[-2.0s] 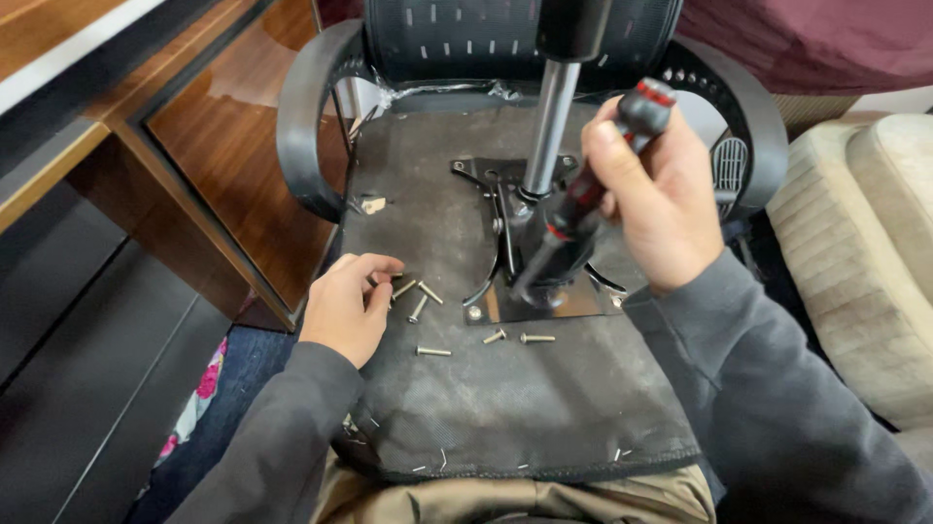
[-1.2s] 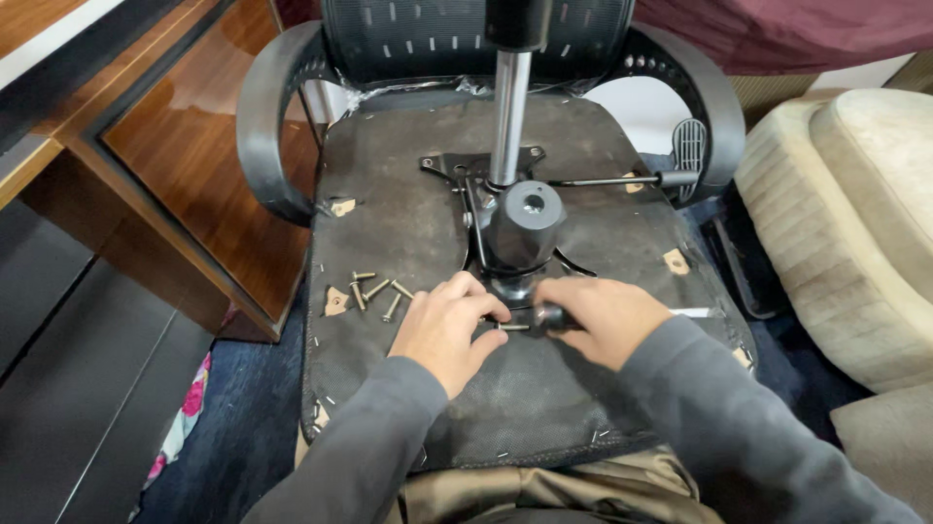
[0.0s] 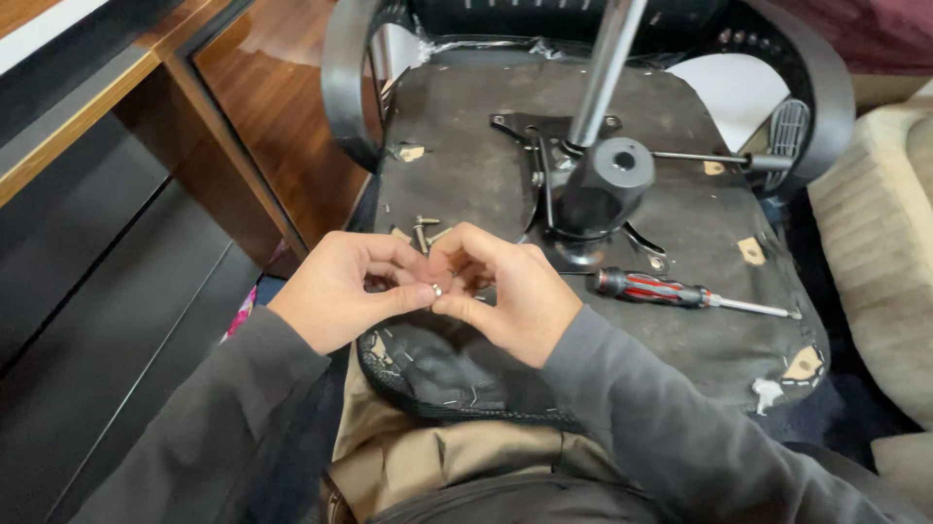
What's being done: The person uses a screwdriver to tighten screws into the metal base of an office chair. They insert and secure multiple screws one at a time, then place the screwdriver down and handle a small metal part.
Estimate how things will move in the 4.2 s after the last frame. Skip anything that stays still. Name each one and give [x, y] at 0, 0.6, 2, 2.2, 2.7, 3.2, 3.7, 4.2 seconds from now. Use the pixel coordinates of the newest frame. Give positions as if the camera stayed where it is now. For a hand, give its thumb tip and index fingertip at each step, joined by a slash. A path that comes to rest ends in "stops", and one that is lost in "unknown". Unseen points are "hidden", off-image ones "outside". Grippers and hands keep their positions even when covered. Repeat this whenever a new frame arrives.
silver screw: [436, 290] [382, 329] [373, 333] [370, 336] [385, 336] [374, 338] [384, 337] [380, 331]
left hand: [428, 296]/[434, 286] [363, 337]/[355, 334] [378, 348]/[382, 332] [380, 356]/[378, 331] [380, 352]/[383, 334] [378, 353]/[379, 334] [376, 358]/[380, 331] [377, 356]/[372, 324]
right hand: [441, 303]/[439, 267] [382, 335]/[374, 318] [369, 347]/[368, 323] [375, 339]/[376, 321] [365, 358]/[388, 326] [367, 350]/[372, 330] [364, 351]/[378, 328] [366, 346]/[374, 320]

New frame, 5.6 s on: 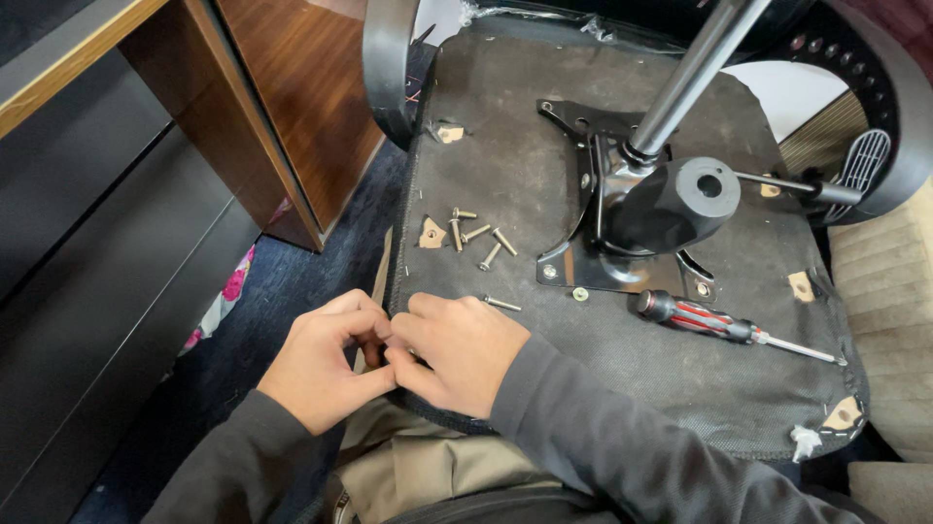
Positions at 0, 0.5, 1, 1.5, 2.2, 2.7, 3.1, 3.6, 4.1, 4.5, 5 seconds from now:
left hand: [401, 365]/[393, 348] [398, 363]/[403, 345] [397, 367]/[403, 346] [395, 368]/[402, 345] [385, 361]/[398, 341] [390, 358]/[392, 341] [385, 360]/[389, 344] stops

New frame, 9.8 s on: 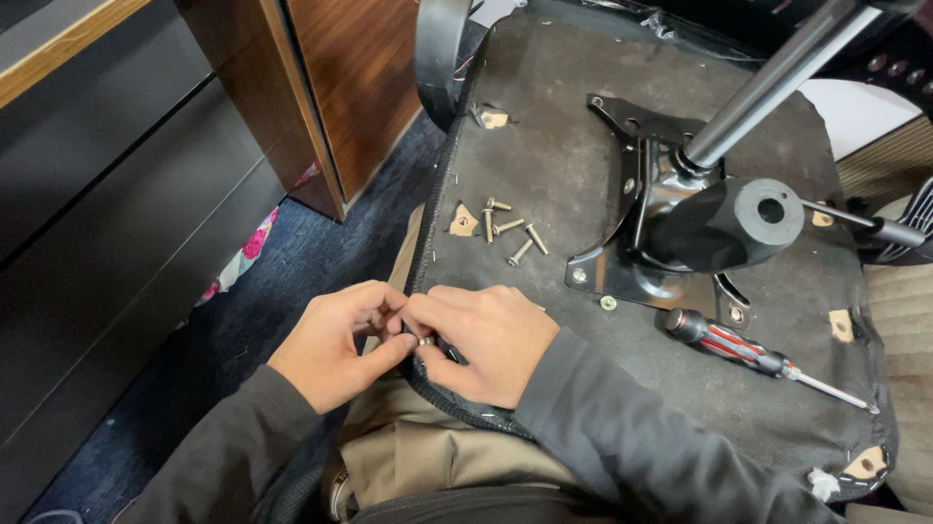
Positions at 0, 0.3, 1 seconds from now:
right hand: [418, 353]/[412, 329] [417, 358]/[412, 332] [419, 366]/[450, 357]

